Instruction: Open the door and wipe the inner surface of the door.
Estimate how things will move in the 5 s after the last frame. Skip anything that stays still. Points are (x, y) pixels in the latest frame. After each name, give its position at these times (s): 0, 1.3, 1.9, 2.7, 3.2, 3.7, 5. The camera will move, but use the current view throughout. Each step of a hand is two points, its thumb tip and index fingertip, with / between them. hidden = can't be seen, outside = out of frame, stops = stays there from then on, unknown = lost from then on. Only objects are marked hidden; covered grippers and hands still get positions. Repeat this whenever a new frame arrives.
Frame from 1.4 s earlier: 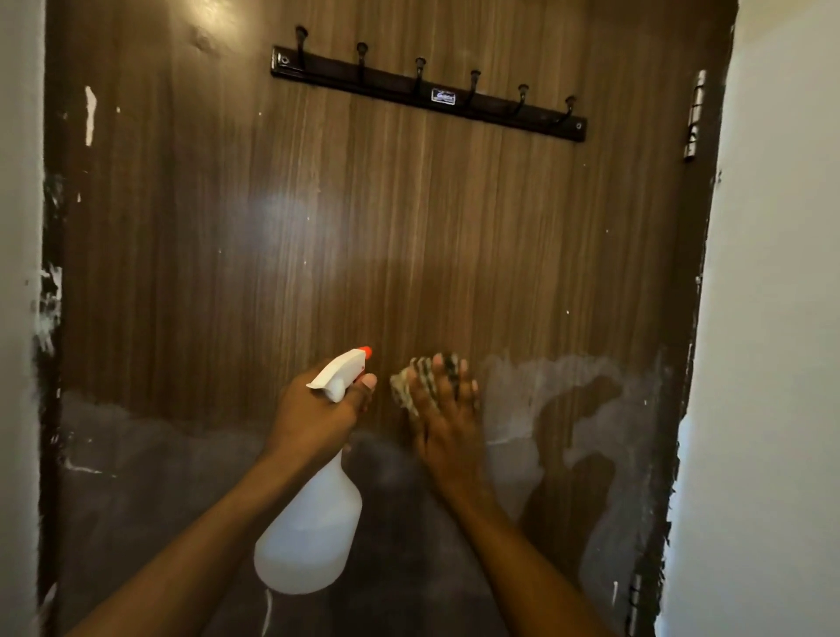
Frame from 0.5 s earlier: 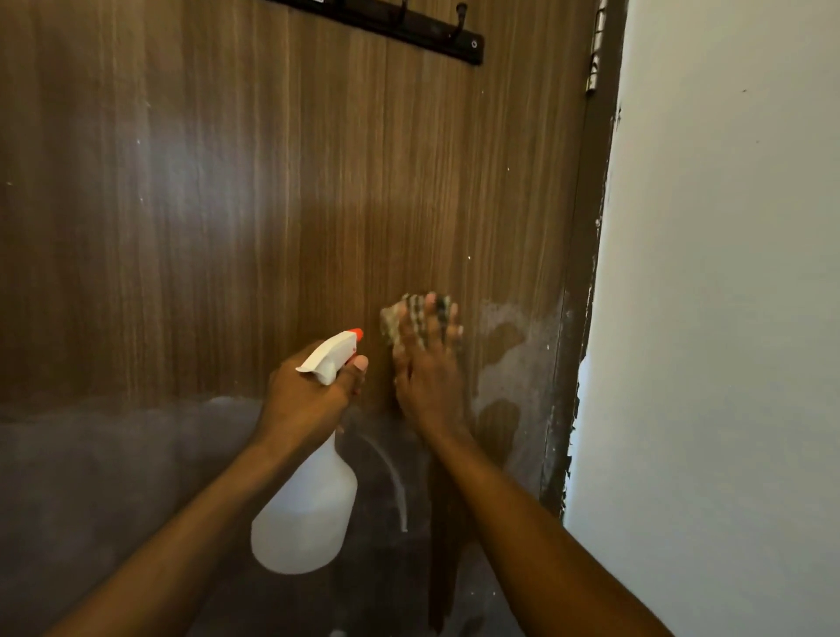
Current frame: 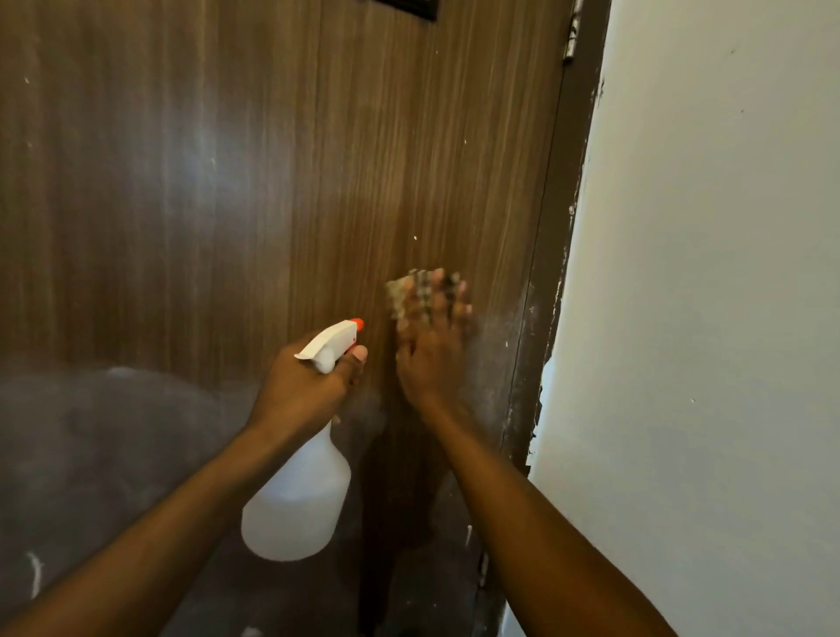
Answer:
white spray bottle with orange nozzle: (311, 454) (336, 577) (240, 613) outside outside outside outside
checkered cleaning cloth: (424, 297) (480, 384) (316, 416) (281, 395) (205, 384) (139, 372) outside
left hand: (363, 349)/(341, 332) (370, 456)/(345, 433) (270, 476)/(250, 452) (72, 496)/(51, 473) outside outside outside
right hand: (406, 321)/(419, 280) (456, 405)/(477, 364) (319, 446)/(301, 409) (267, 429)/(266, 382) (183, 416)/(189, 368) (113, 406)/(121, 355) outside

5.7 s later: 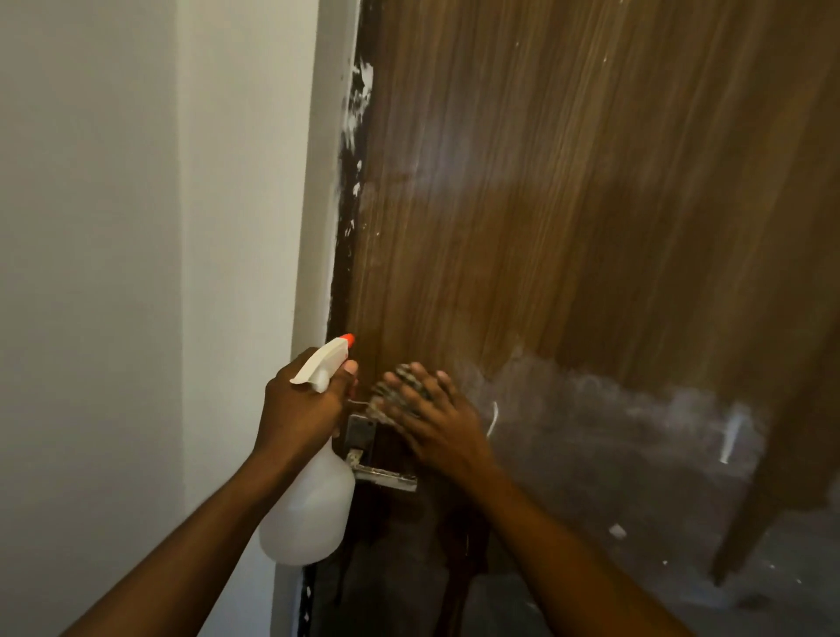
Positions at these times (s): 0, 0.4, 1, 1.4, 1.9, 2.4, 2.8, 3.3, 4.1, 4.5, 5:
white spray bottle with orange nozzle: (319, 466) (383, 465) (454, 512) (482, 550) (555, 552) (634, 571) (680, 583) (797, 590) outside outside outside
checkered cleaning cloth: (399, 393) (442, 369) (561, 430) (535, 390) (625, 394) (693, 403) (822, 437) outside hidden hidden (832, 518)
left hand: (355, 359)/(333, 349) (415, 369)/(385, 355) (508, 423)/(473, 399) (529, 458)/(501, 433) (600, 463)/(559, 440) (666, 475)/(639, 446) (722, 491)/(661, 457) outside/(762, 471) outside outside/(834, 548) (773, 579)/(754, 554)
right hand: (402, 420)/(387, 385) (427, 399)/(420, 358) (545, 454)/(555, 415) (523, 416)/(530, 379) (608, 423)/(617, 382) (655, 424)/(696, 386) (776, 440)/outside outside unknown

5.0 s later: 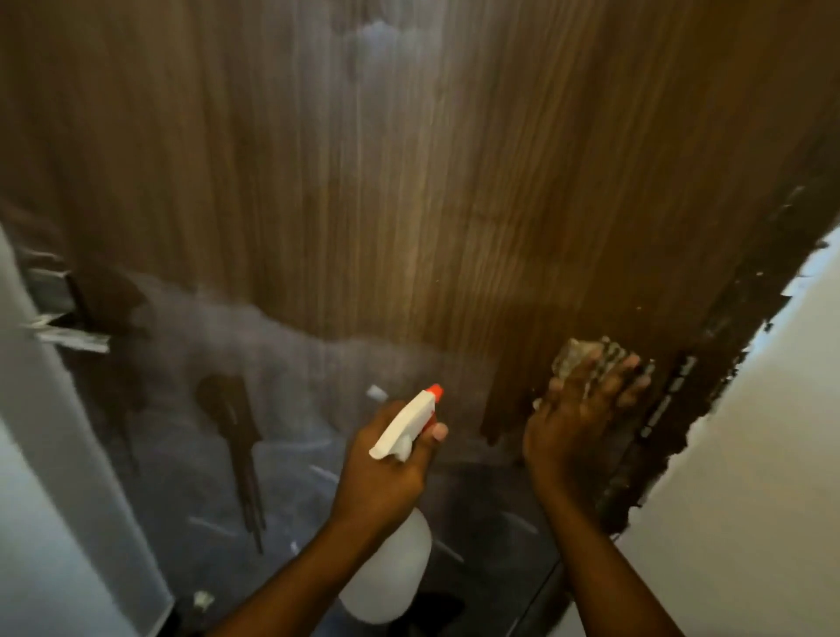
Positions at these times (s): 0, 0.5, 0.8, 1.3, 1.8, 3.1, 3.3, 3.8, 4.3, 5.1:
white spray bottle with orange nozzle: (399, 523) (280, 515) (233, 525) (175, 475) (91, 470) outside outside outside outside outside
checkered cleaning cloth: (593, 368) (470, 362) (404, 400) (346, 385) (267, 377) (99, 293) (79, 254) (26, 237) (11, 253) (57, 280)
left hand: (444, 424)/(428, 399) (329, 416)/(310, 403) (286, 434)/(270, 413) (206, 384)/(191, 363) (118, 374)/(107, 347) outside outside outside outside outside
right hand: (558, 385)/(605, 356) (435, 381)/(462, 340) (393, 429)/(390, 391) (342, 410)/(336, 375) (278, 402)/(251, 371) (132, 332)/(61, 299) (110, 286)/(53, 258) (68, 276)/(4, 246) (15, 289)/outside (101, 298)/(51, 284)

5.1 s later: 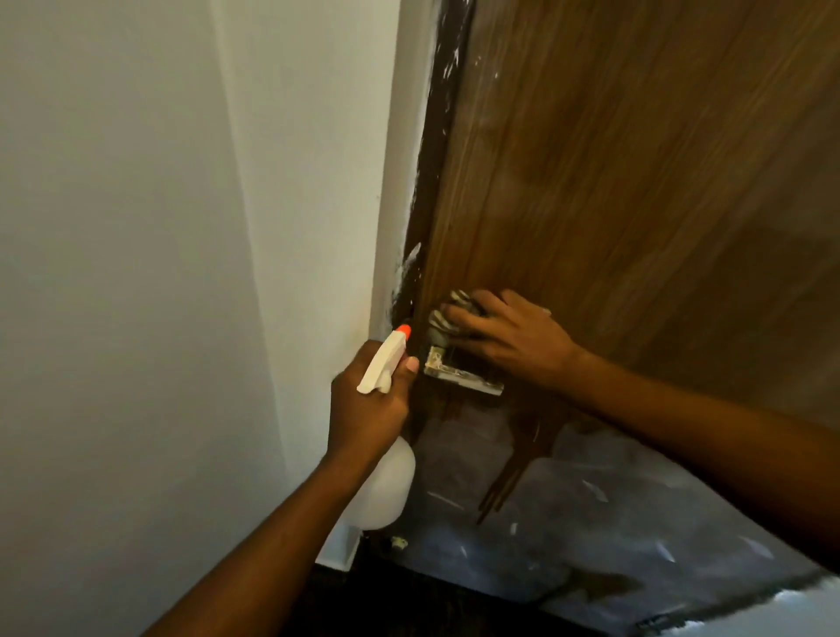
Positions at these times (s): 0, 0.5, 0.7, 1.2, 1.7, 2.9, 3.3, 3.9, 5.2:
white spray bottle with orange nozzle: (390, 450) (390, 444) (395, 485) (374, 500) (382, 534) (390, 513) (391, 500) (392, 511) (386, 544)
checkered cleaning cloth: (455, 318) (452, 329) (498, 340) (446, 359) (510, 382) (484, 380) (438, 366) (446, 376) hidden
left hand: (413, 356)/(392, 339) (421, 347)/(398, 329) (436, 384)/(411, 367) (404, 395)/(384, 379) (427, 426)/(401, 405) (424, 414)/(400, 392) (427, 403)/(402, 382) (426, 416)/(402, 394) (422, 462)/(395, 450)
right hand: (494, 338)/(455, 322) (471, 365)/(448, 348) (514, 375)/(483, 339) (462, 381)/(430, 351) (519, 412)/(491, 371) (488, 404)/(468, 387) (443, 384)/(434, 347) (433, 396)/(424, 357) unknown

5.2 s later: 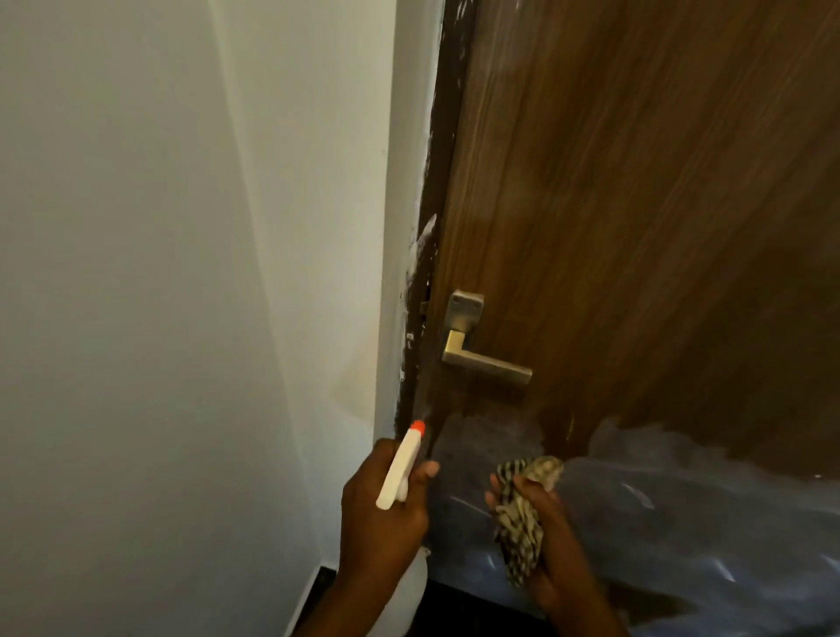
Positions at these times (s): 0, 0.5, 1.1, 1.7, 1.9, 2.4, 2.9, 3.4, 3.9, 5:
white spray bottle with orange nozzle: (400, 549) (387, 568) (391, 490) (367, 539) (378, 530) (422, 529) (504, 581) (557, 583) (579, 558) (715, 581)
checkered cleaning cloth: hidden (448, 423) (426, 430) (442, 411) (431, 383) (537, 387) (614, 411) (739, 464) (683, 466) outside
left hand: (440, 457)/(411, 445) (410, 520)/(395, 497) (415, 485)/(407, 464) (390, 490)/(376, 472) (399, 479)/(388, 462) (451, 490)/(438, 456) (547, 529)/(539, 540) (613, 543)/(608, 540) (640, 531)/(635, 516) (802, 568)/(784, 528)

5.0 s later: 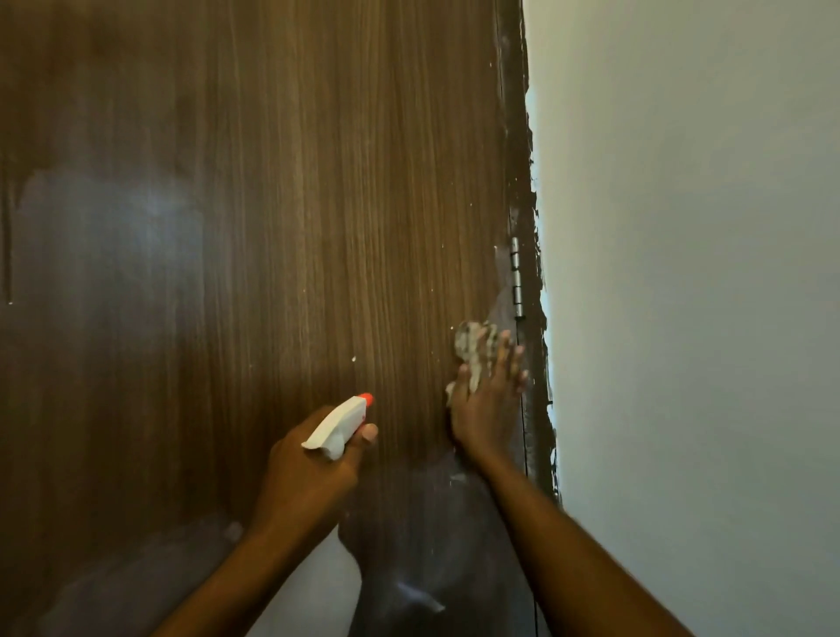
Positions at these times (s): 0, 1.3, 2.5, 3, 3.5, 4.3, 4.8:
white spray bottle with orange nozzle: (324, 541) (406, 529) outside outside outside outside outside
checkered cleaning cloth: (482, 355) (497, 364) (402, 477) (330, 526) (271, 568) (55, 574) outside
left hand: (369, 425)/(347, 407) (448, 413)/(408, 393) (382, 561)/(354, 539) (259, 603)/(232, 572) outside outside outside
right hand: (468, 363)/(499, 331) (479, 389)/(501, 344) (381, 513)/(393, 460) (312, 567)/(322, 507) (258, 612)/(253, 551) outside/(28, 553) outside

